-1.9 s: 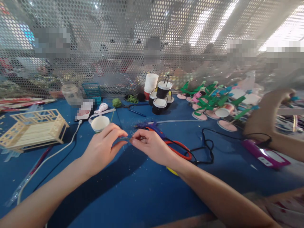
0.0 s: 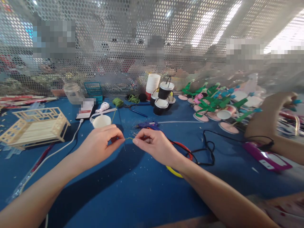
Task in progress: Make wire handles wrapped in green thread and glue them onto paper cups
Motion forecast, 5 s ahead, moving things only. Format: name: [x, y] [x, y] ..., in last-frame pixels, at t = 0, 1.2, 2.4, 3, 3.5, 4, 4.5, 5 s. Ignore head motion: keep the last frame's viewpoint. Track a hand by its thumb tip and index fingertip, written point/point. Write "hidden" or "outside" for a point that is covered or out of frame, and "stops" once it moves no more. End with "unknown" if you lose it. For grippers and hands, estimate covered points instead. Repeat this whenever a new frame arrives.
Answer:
thin metal wire: [132, 139] [131, 144] [131, 148] [132, 145] [134, 141] [132, 147] [133, 149] [134, 143]
left hand: [124, 139]/[122, 142] [125, 141]/[124, 144] [126, 143]/[125, 146] [129, 144]/[128, 146] [130, 145]/[130, 148] [129, 143]/[127, 148] [130, 145]/[129, 148] [132, 147]/[131, 149]
right hand: [134, 140]/[136, 145] [135, 145]/[136, 149] [134, 148]/[136, 152] [136, 145]/[136, 151] [137, 140]/[138, 145] [135, 147]/[137, 151] [137, 150]/[137, 155] [138, 143]/[138, 148]

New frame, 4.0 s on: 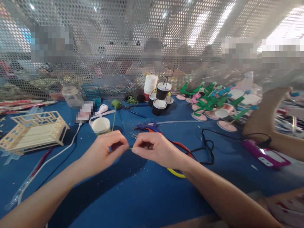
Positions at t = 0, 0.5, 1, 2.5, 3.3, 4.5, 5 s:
thin metal wire: [131, 149] [132, 151] [133, 145] [133, 150] [138, 142] [141, 145] [142, 145]
green thread: [114, 120] [114, 121] [115, 122] [116, 124] [121, 126] [117, 129] [116, 129]
left hand: [128, 145]/[126, 150] [129, 147]/[128, 150] [131, 148]/[130, 151] [131, 150]/[131, 153] [130, 141]/[126, 150] [112, 127]/[109, 130] [119, 132]/[116, 139]
right hand: [134, 149]/[136, 153] [136, 151]/[137, 157] [137, 144]/[137, 150] [139, 151]/[137, 157] [140, 137]/[143, 140] stops

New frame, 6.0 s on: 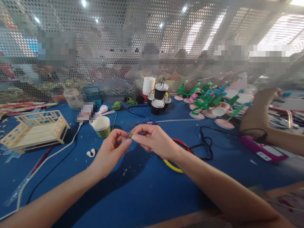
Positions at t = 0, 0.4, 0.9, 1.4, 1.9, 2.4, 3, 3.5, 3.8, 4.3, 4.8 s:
thin metal wire: [133, 137] [132, 138] [130, 143] [133, 142] [132, 136] [128, 147] [132, 140] [129, 143] [132, 138] [130, 143] [133, 142]
left hand: [133, 139]/[130, 138] [132, 143]/[132, 146] [127, 138]/[126, 140] [131, 145]/[133, 147] [131, 141]/[128, 145] [127, 139]/[125, 142] [130, 143]/[131, 146] [128, 141]/[125, 145] [130, 143]/[130, 146] [128, 139]/[125, 144] [130, 142]/[130, 145]
right hand: [132, 137]/[134, 139] [134, 136]/[135, 139] [133, 144]/[132, 148] [136, 141]/[133, 147] [137, 137]/[135, 141] [133, 146]/[129, 150] [137, 139]/[136, 143] [134, 143]/[133, 146] [137, 138]/[135, 142] [135, 143]/[134, 146] [136, 143]/[133, 147]

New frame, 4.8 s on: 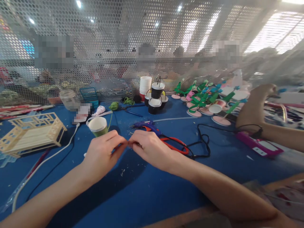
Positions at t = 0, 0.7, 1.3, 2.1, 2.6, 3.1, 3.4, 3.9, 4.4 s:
thin metal wire: [129, 142] [127, 138] [125, 145] [124, 152] [127, 135] [137, 175] [134, 181] [129, 181] [126, 182]
green thread: [111, 120] [112, 120] [111, 121] [110, 121] [112, 121] [112, 127] [115, 128] [114, 129] [112, 129]
left hand: [125, 143]/[126, 146] [126, 142]/[126, 144] [124, 141]/[121, 145] [125, 147]/[122, 150] [127, 139]/[124, 139] [134, 153]/[128, 155] [135, 155]/[129, 157] [135, 156]/[127, 158] [133, 154]/[127, 157]
right hand: [132, 143]/[129, 147] [132, 139]/[129, 141] [128, 146]/[128, 148] [128, 151]/[128, 155] [126, 140]/[129, 139] [127, 140]/[124, 140] [125, 146]/[130, 149] [127, 149]/[132, 150] [126, 150]/[132, 150]

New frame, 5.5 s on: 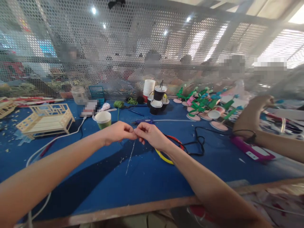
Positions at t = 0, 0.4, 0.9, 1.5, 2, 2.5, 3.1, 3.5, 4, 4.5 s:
thin metal wire: [132, 152] [134, 144] [128, 154] [128, 164] [128, 159] stops
left hand: [139, 137]/[134, 138] [142, 131]/[140, 130] [136, 138]/[130, 141] [134, 145]/[127, 146] [135, 141]/[130, 143] stops
right hand: [133, 130]/[138, 134] [139, 122]/[143, 127] [129, 132]/[135, 136] [130, 137]/[132, 140] [129, 135]/[134, 140] [129, 136]/[134, 138] [129, 136]/[135, 139] [131, 135]/[133, 139] [128, 136]/[137, 139] [130, 135]/[136, 138]

